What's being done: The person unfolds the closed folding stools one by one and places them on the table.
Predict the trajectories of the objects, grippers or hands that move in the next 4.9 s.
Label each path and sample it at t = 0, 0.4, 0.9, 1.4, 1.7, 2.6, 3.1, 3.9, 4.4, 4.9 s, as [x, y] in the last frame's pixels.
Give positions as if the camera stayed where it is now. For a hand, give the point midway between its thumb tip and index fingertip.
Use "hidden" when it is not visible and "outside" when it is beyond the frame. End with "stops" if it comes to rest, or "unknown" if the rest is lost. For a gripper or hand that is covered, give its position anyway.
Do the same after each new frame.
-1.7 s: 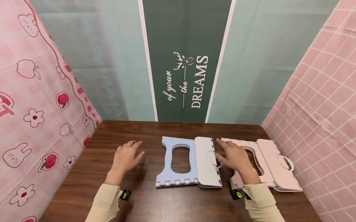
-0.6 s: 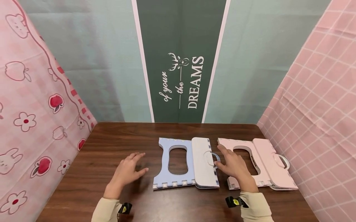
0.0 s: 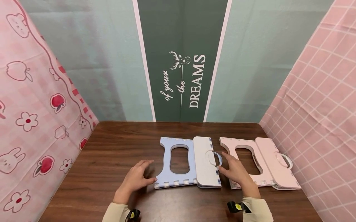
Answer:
blue and white folding stool: [191, 162] [191, 162] [191, 162] [191, 162] [191, 162] [191, 159] [191, 155] [189, 152] [186, 149] [184, 147]
left hand: [157, 172] [160, 175] [163, 180] [165, 184] [165, 185] [165, 182] [166, 177] [165, 176] stops
right hand: [225, 161] [223, 169] [222, 174] [218, 182] [218, 182] [219, 176] [219, 169] [217, 165] [213, 161] [209, 160]

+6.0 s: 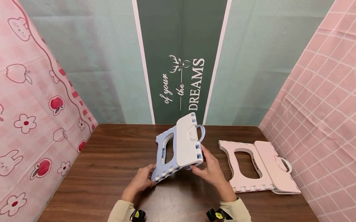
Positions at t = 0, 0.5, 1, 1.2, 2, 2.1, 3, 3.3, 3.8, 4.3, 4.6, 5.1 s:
blue and white folding stool: [177, 148] [173, 147] [170, 146] [169, 145] [165, 144] [164, 144] [157, 143] [155, 142] [151, 141] [147, 141] stops
left hand: [158, 178] [156, 178] [154, 178] [154, 178] [153, 178] [153, 178] [151, 178] stops
right hand: [199, 157] [193, 155] [187, 154] [185, 154] [177, 151] [175, 151] [164, 149] [159, 148] [152, 147] [146, 146] stops

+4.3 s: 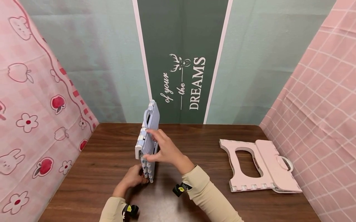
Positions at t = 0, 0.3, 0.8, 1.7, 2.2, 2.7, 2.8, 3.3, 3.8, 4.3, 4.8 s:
left hand: [148, 180] [148, 180] [150, 179] [149, 168] stops
right hand: [147, 145] [147, 145] [147, 146] [145, 146] [146, 146] [150, 147] [152, 148] [155, 156] [152, 161] [151, 165] [151, 166]

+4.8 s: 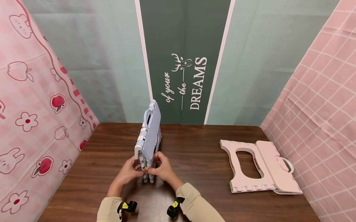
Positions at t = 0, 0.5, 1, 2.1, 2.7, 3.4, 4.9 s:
blue and white folding stool: [148, 141] [147, 140] [145, 140] [144, 141] [142, 140] stops
left hand: [148, 168] [144, 167] [141, 165] [134, 164] [131, 165] [128, 165] [119, 158]
right hand: [152, 167] [151, 166] [153, 165] [157, 165] [160, 164] [159, 163] [160, 155]

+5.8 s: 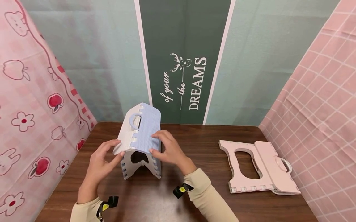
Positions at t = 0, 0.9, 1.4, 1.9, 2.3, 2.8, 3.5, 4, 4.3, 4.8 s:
left hand: [123, 150] [131, 147] [131, 147] [131, 147] [130, 147] [129, 149] [129, 149] [141, 153] [151, 155] [165, 157]
right hand: [154, 145] [142, 145] [143, 146] [143, 146] [142, 146] [140, 146] [142, 146] [154, 146] [162, 146] [177, 146]

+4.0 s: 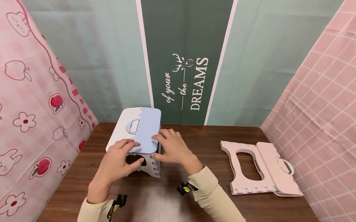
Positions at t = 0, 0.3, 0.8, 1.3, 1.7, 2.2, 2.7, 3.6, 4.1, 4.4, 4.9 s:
left hand: [142, 154] [151, 156] [166, 158] [177, 160] [187, 163] [196, 167] [206, 169] [220, 179] [223, 179] [224, 180] [229, 184]
right hand: [155, 147] [163, 147] [179, 147] [190, 149] [198, 152] [211, 154] [225, 159] [244, 167] [252, 170] [258, 170] [267, 172]

